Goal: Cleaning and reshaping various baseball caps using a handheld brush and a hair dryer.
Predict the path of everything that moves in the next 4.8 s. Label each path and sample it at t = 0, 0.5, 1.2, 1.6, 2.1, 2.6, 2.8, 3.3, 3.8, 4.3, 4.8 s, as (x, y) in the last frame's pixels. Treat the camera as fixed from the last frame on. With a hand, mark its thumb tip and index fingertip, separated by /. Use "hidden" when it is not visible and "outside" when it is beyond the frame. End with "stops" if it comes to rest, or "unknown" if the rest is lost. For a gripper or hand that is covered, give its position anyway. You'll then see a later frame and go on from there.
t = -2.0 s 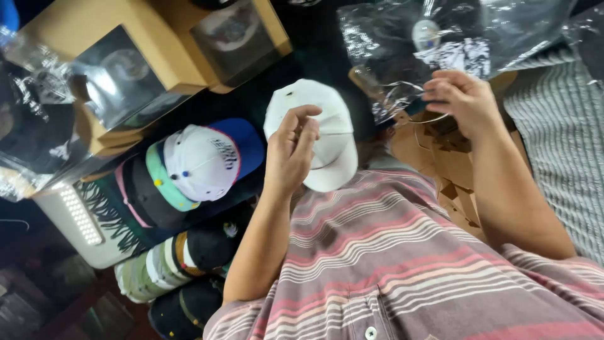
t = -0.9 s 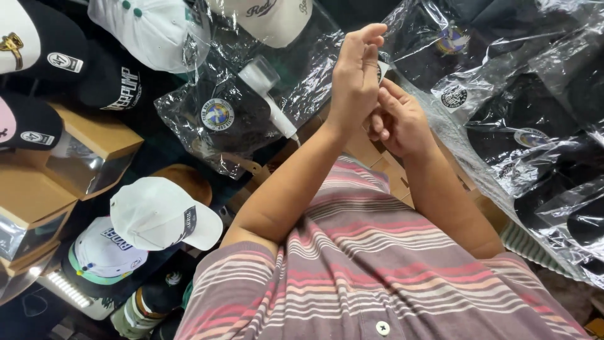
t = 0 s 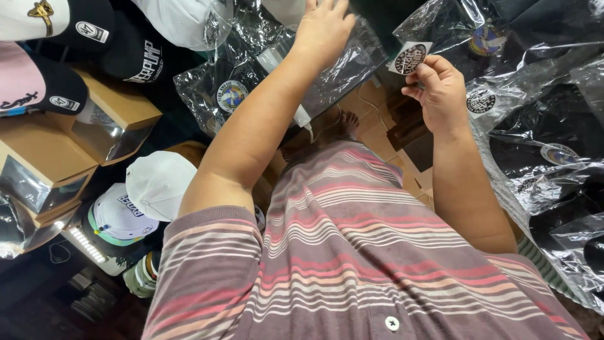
black cap with round emblem in clear plastic bag: (236, 90) (233, 93) (228, 99) (213, 114) (226, 107) (236, 102) (226, 112) (216, 110) (189, 106) (239, 98) (261, 98)
black and white logo sticker: (410, 59) (410, 13) (257, 46) (227, 58) (235, 55) (243, 53) (243, 63) (232, 75) (242, 70) (250, 65) (296, 68)
right hand: (420, 65)/(415, 66) (418, 21)/(420, 12) (284, 44)/(265, 38) (277, 38)/(256, 33) unknown

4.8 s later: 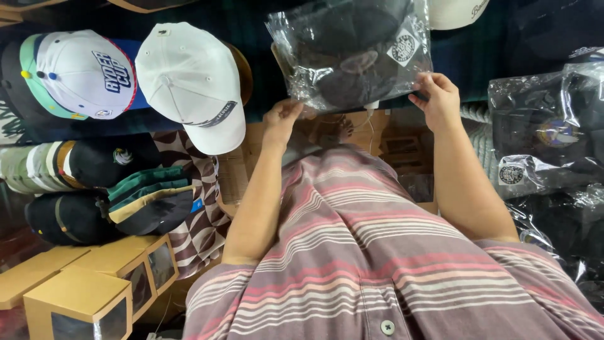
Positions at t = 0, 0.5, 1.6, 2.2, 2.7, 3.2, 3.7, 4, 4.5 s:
black cap with round emblem in clear plastic bag: (351, 52) (364, 60) (451, 77) (405, 53) (301, 17) outside outside outside outside
black and white logo sticker: (404, 47) (406, 58) hidden (501, 58) (417, 11) outside outside outside outside
left hand: (302, 101)/(296, 102) (336, 31)/outside (447, 100)/(448, 72) (351, 18)/outside (252, 96)/(226, 62) outside outside outside outside
right hand: (426, 74)/(422, 74) (448, 53)/(446, 53) (433, 101)/(428, 88) (444, 101)/(448, 78) (367, 64)/(361, 40) outside outside outside outside

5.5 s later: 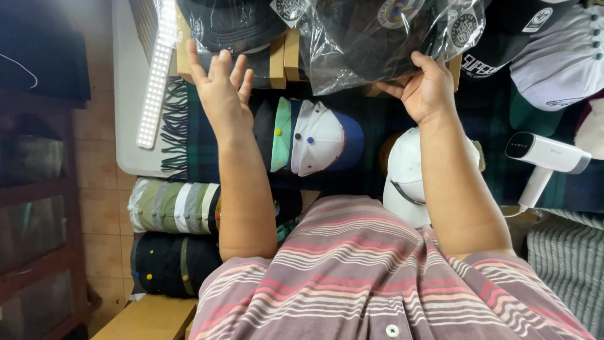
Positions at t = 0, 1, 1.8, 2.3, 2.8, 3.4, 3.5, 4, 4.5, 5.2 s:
black cap with round emblem in clear plastic bag: (382, 36) (351, 32) (342, 17) (335, 19) (343, 14) (349, 10) (349, 10) (342, 12) (343, 20) (351, 20)
black cap with blue and gold emblem in clear plastic bag: (236, 19) (144, 41) (149, 52) (212, 35) (223, 23) (233, 11) (233, 12) (227, 18) (212, 12) (228, 16)
black and white logo sticker: (463, 28) (435, 23) hidden hidden hidden hidden hidden hidden hidden hidden
left hand: (223, 53)/(194, 41) (147, 101)/(116, 86) (169, 106)/(141, 88) (210, 82)/(188, 67) (213, 73)/(191, 58) (233, 62)/(212, 42) (228, 66)/(208, 47) (228, 73)/(222, 86) (213, 64)/(210, 77) (221, 70)/(217, 80)
right hand: (416, 54)/(414, 43) (388, 56)/(393, 35) (378, 10)/outside (377, 10)/(369, 6) (391, 4)/outside outside (391, 0)/(392, 1) (380, 5)/outside (386, 14)/(396, 3) (409, 23)/(409, 25)

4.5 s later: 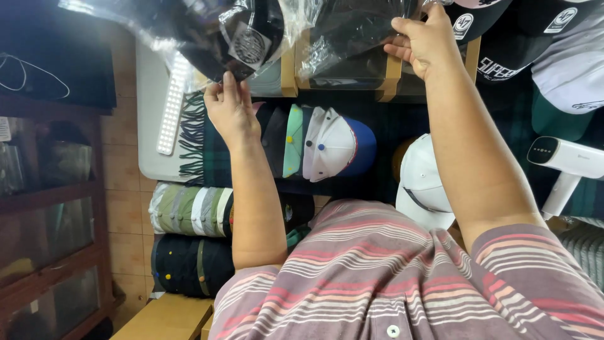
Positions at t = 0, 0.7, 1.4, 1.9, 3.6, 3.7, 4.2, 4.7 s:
black cap with round emblem in clear plastic bag: (351, 28) (358, 28) (355, 35) (356, 35) (367, 32) (367, 32) (359, 36) (349, 46)
black cap with blue and gold emblem in clear plastic bag: (222, 28) (236, 32) (233, 27) (221, 33) (213, 46) stops
left hand: (225, 75)/(223, 88) (232, 82)/(228, 91) (251, 61)/(280, 40) (256, 67)/(270, 44) (310, 73)/(314, 73) (309, 75)/(314, 74) (311, 88)/(311, 71) (198, 88)/(188, 87)
right hand: (394, 21)/(404, 9) (417, 30)/(418, 31) (393, 24)/(404, 19) (395, 24)/(404, 14) outside outside (448, 4)/outside (407, 33)/(406, 31)

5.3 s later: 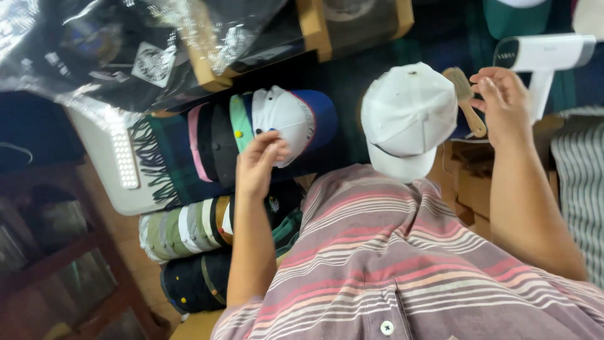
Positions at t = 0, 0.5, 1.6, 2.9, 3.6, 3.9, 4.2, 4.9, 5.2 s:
white baseball cap: (408, 118) (410, 121) (417, 97) (428, 99) (431, 96) (435, 95) (454, 95) (462, 91) (461, 92)
wooden hand brush: (464, 99) (464, 99) (465, 97) (444, 73) (442, 73) (481, 108) (496, 114) (493, 132) (463, 24)
left hand: (275, 145)/(277, 134) (392, 107)/(377, 91) (399, 132)/(383, 123) (415, 146)/(400, 144) (400, 150)/(394, 151) (386, 124)/(383, 120) (450, 90)/(442, 77) (483, 79)/(481, 59) (476, 81)/(471, 59)
right hand: (484, 78)/(480, 76) (460, 96)/(444, 89) (471, 99)/(484, 81) (495, 74)/(461, 73) (501, 82)/(470, 83) (486, 130)/(490, 107) (502, 136)/(507, 115) (506, 149)/(500, 130) (482, 37)/(472, 14)

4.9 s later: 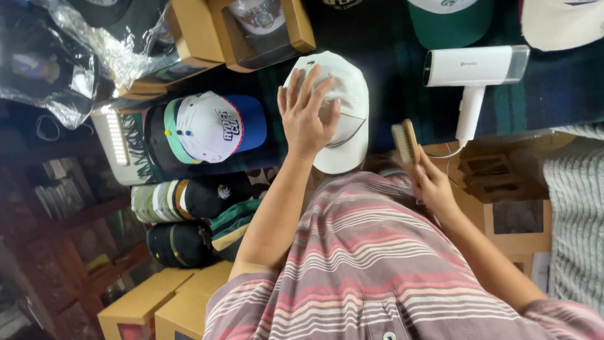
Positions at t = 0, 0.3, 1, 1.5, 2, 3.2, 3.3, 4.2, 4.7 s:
white baseball cap: (330, 109) (332, 109) (338, 102) (330, 83) (332, 104) (330, 104) (330, 104) (328, 104) (324, 110)
wooden hand brush: (409, 148) (335, 41) (284, 58) (302, 50) (319, 41) (373, 145) (375, 151) (303, 150) (334, 162)
left hand: (337, 100)/(333, 80) (333, 100)/(324, 80) (316, 147)/(307, 132) (314, 149)/(313, 147) (312, 156)/(303, 134) (267, 82)/(246, 49) (260, 81)/(238, 46) (281, 129)/(309, 133) (304, 132)/(321, 134)
right hand: (416, 168)/(419, 147) (354, 54)/(348, 30) (305, 69)/(300, 55) (283, 151)/(283, 140) (332, 48)/(331, 32) (378, 173)/(384, 148) (379, 177)/(385, 154) (321, 166)/(314, 161) (344, 179)/(336, 171)

